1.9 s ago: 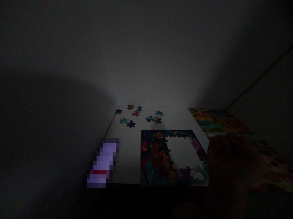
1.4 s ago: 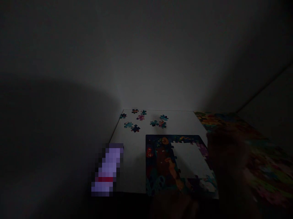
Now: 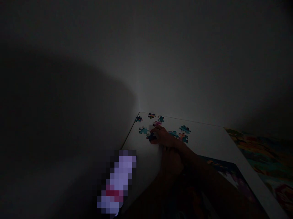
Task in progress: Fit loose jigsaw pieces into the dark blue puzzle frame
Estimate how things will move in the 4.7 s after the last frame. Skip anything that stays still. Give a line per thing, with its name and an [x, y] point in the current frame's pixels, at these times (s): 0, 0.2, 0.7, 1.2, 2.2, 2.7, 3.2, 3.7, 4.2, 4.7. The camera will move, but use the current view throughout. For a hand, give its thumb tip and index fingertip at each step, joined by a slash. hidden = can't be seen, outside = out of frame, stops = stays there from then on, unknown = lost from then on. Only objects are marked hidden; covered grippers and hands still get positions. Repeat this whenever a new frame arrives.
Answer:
dark blue jigsaw piece: [151, 137] [151, 138] [153, 136] [163, 133] [210, 144] [217, 145] [215, 145] [215, 143] [217, 143] [217, 141]
right hand: [152, 144]/[150, 133] [152, 143]/[151, 133] [152, 142]/[154, 133] [155, 136]/[159, 129] [202, 143]/[207, 140] [207, 143]/[208, 141] [206, 145]/[202, 137] [207, 147]/[203, 135] [208, 144]/[208, 139] [208, 142]/[209, 140]

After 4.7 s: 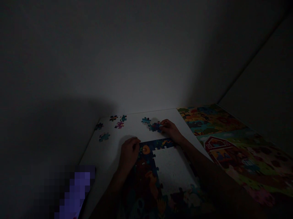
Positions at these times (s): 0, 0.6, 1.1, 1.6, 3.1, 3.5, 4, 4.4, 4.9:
dark blue jigsaw piece: [157, 127] [169, 123] [168, 124] [169, 124] [167, 124] stops
orange and dark striped jigsaw piece: [114, 118] [114, 118] [114, 118] [114, 118] [118, 123] [119, 124] [122, 126] [122, 127] [132, 123]
pink jigsaw piece: [119, 125] [119, 125] [120, 126] [127, 128] [131, 127] stops
left hand: [137, 143]/[141, 142] [134, 145]/[138, 140] [126, 133]/[124, 127] [126, 130]/[126, 126] [110, 124]/[112, 120] [121, 124]/[117, 125] [122, 127]/[119, 125] [123, 128]/[119, 127] [136, 124]/[136, 123]
right hand: [159, 128]/[162, 125] [170, 124]/[170, 120] [169, 124]/[169, 120] [168, 125]/[169, 122] [167, 125]/[167, 122] [167, 125]/[168, 123] [167, 125]/[168, 122] [167, 125]/[168, 122] [164, 124]/[163, 122]

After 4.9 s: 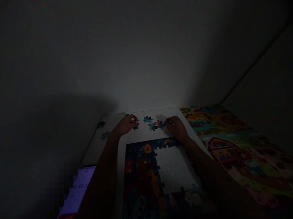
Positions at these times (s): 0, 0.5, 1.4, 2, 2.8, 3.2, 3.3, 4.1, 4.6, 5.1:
orange and dark striped jigsaw piece: [134, 122] [150, 126] [157, 136] [161, 152] stops
left hand: [137, 123]/[138, 121] [155, 127]/[152, 126] [153, 126]/[152, 133] [154, 129]/[154, 132] stops
right hand: [166, 124]/[165, 121] [159, 128]/[157, 123] [159, 137]/[156, 134] [160, 149]/[160, 147] [158, 151]/[161, 149] [159, 151]/[161, 150] [159, 151]/[161, 150] [160, 151]/[159, 151] [159, 146]/[158, 142] [157, 148]/[156, 140]

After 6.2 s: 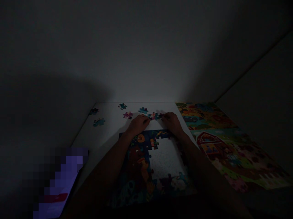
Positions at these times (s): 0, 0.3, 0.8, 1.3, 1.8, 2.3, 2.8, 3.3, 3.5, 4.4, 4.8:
dark blue jigsaw piece: [162, 116] [163, 116] [164, 115] [164, 116] [162, 116] [162, 117] [163, 117] [164, 118] [162, 118] [155, 131] [154, 137]
teal jigsaw piece: hidden [148, 117] [144, 116] [141, 114] stops
left hand: [149, 120]/[149, 123] [149, 122]/[148, 118] [141, 119]/[145, 118] [141, 125]/[143, 121] [143, 141]/[141, 130] stops
right hand: [162, 118]/[162, 118] [164, 119]/[162, 115] [168, 118]/[165, 114] [166, 118]/[167, 114] [163, 120]/[164, 113] [165, 120]/[163, 113] [165, 121]/[163, 112] [165, 121]/[162, 115] [163, 122]/[162, 117] [156, 131]/[154, 127] [155, 136]/[153, 132]

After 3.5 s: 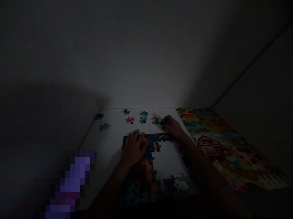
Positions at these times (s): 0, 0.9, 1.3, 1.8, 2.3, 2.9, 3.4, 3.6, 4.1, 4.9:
dark blue jigsaw piece: [163, 122] [158, 134] [157, 139] [157, 146] [158, 152] [159, 156] stops
right hand: [164, 126]/[163, 121] [158, 134]/[156, 130] [158, 139]/[155, 135] [158, 145]/[156, 140] [158, 149]/[155, 145] [158, 154]/[155, 149] stops

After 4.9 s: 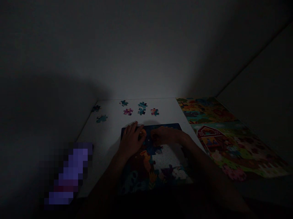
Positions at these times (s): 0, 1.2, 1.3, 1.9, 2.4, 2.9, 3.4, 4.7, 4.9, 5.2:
left hand: [144, 134]/[143, 126] [144, 134]/[143, 126] [145, 134]/[143, 126] [144, 134]/[143, 126] [144, 134]/[143, 126] [144, 134]/[143, 126] [144, 134]/[143, 126] [150, 140]/[146, 128] [149, 140]/[147, 130] [148, 139]/[147, 130]
right hand: [155, 146]/[154, 142] [154, 141]/[155, 140] [155, 141]/[156, 140] [155, 143]/[156, 140] [155, 145]/[158, 140] [156, 150]/[155, 142] [153, 144]/[154, 139] [149, 128]/[155, 128] [149, 127]/[155, 128] [154, 124]/[159, 126]

